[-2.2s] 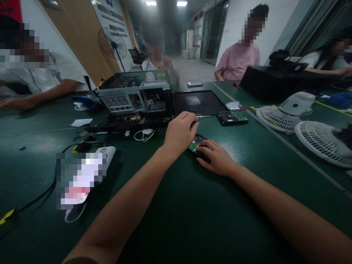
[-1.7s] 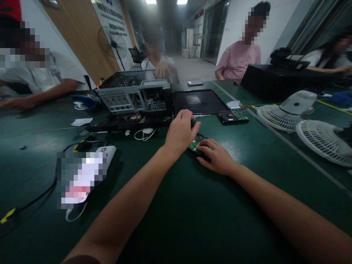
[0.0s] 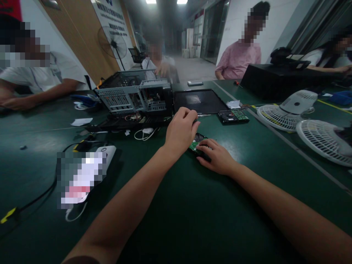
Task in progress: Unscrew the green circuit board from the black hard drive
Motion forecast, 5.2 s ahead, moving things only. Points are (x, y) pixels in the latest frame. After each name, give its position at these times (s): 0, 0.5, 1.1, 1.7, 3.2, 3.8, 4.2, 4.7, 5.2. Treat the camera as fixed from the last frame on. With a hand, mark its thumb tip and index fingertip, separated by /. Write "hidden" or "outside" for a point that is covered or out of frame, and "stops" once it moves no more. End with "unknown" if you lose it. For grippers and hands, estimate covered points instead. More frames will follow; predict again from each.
black hard drive: (200, 145) (199, 146) (199, 146) (199, 145) (194, 142) (188, 146) (188, 150) (186, 148) (217, 168)
green circuit board: (195, 145) (194, 146) (195, 146) (194, 145) (197, 146) (188, 155) (187, 162) (178, 157) (196, 148)
screwdriver with dark green handle: (195, 123) (194, 125) (192, 122) (192, 123) (184, 114) (171, 136) (164, 147) (171, 148) (179, 148)
left hand: (196, 122)/(197, 120) (199, 123)/(197, 122) (193, 121)/(194, 119) (195, 121)/(196, 119) (188, 116)/(188, 105) (188, 133)/(171, 131) (202, 155)/(182, 129) (195, 160)/(183, 146) (200, 183)/(212, 153)
right hand: (199, 158)/(195, 149) (199, 157)/(195, 149) (199, 158)/(195, 149) (199, 157)/(196, 149) (197, 158)/(200, 137) (195, 176)/(198, 150) (216, 159)/(213, 152) (218, 155)/(215, 152) (238, 144)/(210, 165)

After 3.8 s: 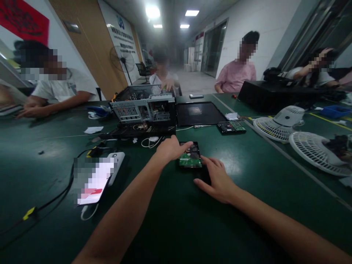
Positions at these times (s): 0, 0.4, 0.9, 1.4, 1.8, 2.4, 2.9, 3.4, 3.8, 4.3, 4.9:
black hard drive: (190, 154) (190, 157) (187, 156) (214, 173) (225, 162) (259, 145) (256, 145) (253, 141) (212, 155) (199, 164) (196, 166)
green circuit board: (190, 161) (189, 168) (182, 163) (198, 155) (216, 145) (250, 141) (246, 139) (220, 146) stops
screwdriver with dark green handle: (175, 144) (169, 154) (175, 155) (183, 155) (189, 157) (167, 172) (168, 171) (169, 171) (167, 172) (166, 174) (166, 177)
left hand: (190, 142)/(175, 140) (203, 162)/(185, 138) (197, 166)/(185, 154) (201, 187)/(212, 160) (213, 160)/(225, 141) (189, 162)/(192, 156) (191, 164)/(193, 157) (193, 163)/(195, 156) (189, 160)/(191, 155) (180, 153)/(182, 148) (187, 153)/(191, 149)
right hand: (197, 180)/(199, 158) (215, 165)/(213, 159) (217, 162)/(214, 159) (233, 152)/(210, 171) (235, 151)/(220, 155) (271, 139)/(259, 137) (266, 140)/(256, 140) (264, 140)/(255, 137) (227, 148)/(211, 149) (214, 161)/(211, 169) (221, 157)/(217, 150)

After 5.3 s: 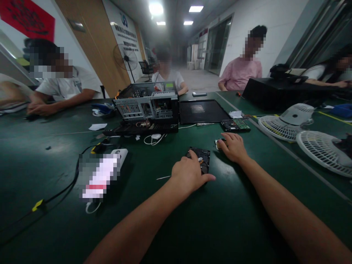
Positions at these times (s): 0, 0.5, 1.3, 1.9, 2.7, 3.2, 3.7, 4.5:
black hard drive: (199, 162) (198, 159) (190, 156) (189, 155) stops
green circuit board: (219, 144) (219, 143) (215, 143) (218, 141) (215, 137) (210, 133) (212, 136) (218, 135)
screwdriver with dark green handle: (168, 177) (165, 173) hidden hidden hidden (151, 166) stops
left hand: (217, 176)/(193, 151) (205, 178)/(191, 148) (182, 173)/(183, 144) (179, 170)/(182, 143) (168, 145)/(168, 148) (171, 144)/(171, 147) (171, 144)/(172, 147) (173, 146)/(173, 147)
right hand: (221, 141)/(221, 135) (218, 145)/(219, 135) (215, 145)/(212, 139) (218, 144)/(214, 141) (218, 147)/(212, 142) (216, 149)/(209, 145) (216, 147)/(213, 143) (218, 146)/(214, 140)

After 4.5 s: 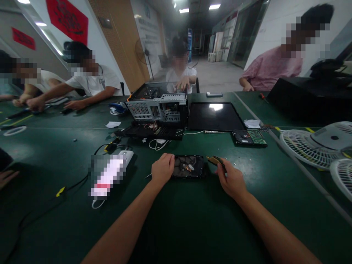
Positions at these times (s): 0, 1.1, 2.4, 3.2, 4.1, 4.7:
green circuit board: (215, 161) (206, 159) (200, 164) (198, 166) (197, 166) (201, 167)
screwdriver with dark green handle: (150, 175) (154, 166) hidden hidden (157, 176) (157, 176)
left hand: (172, 156)/(173, 157) (175, 150)/(175, 153) (198, 167)/(198, 162) (193, 169)/(194, 166) (195, 177)/(197, 168) (190, 175)/(203, 167)
right hand: (219, 166)/(216, 157) (213, 163)/(211, 157) (207, 170)/(208, 165) (205, 172)/(205, 158) (206, 170)/(203, 164) (225, 163)/(222, 156)

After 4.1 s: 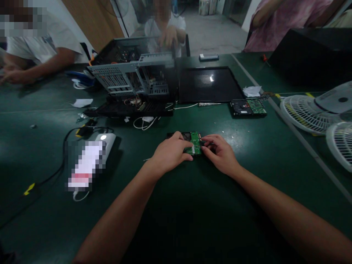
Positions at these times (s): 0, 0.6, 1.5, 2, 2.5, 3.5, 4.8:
black hard drive: (184, 143) (186, 144) (192, 139) (192, 142) (195, 149) stops
green circuit board: (194, 144) (198, 144) (203, 140) (203, 142) (206, 151) stops
left hand: (192, 157)/(193, 146) (187, 155)/(200, 144) (190, 151)/(184, 124) (187, 158)/(188, 127) (186, 166)/(191, 132) stops
right hand: (204, 148)/(201, 141) (226, 138)/(222, 131) (224, 134)/(223, 133) (218, 135)/(216, 135) (212, 137)/(211, 138) stops

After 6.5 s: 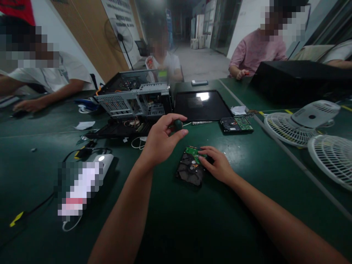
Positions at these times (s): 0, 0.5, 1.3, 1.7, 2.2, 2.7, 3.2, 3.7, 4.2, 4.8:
screwdriver with dark green handle: (178, 126) (178, 130) (179, 132) (183, 133) (184, 136) (185, 136) (184, 136) (184, 133) stops
left hand: (185, 131)/(185, 120) (183, 134)/(185, 127) (185, 135)/(188, 126) (188, 130)/(192, 124) (187, 129)/(189, 127) (187, 129)/(188, 127) (189, 130)/(187, 128) (189, 130)/(191, 127) stops

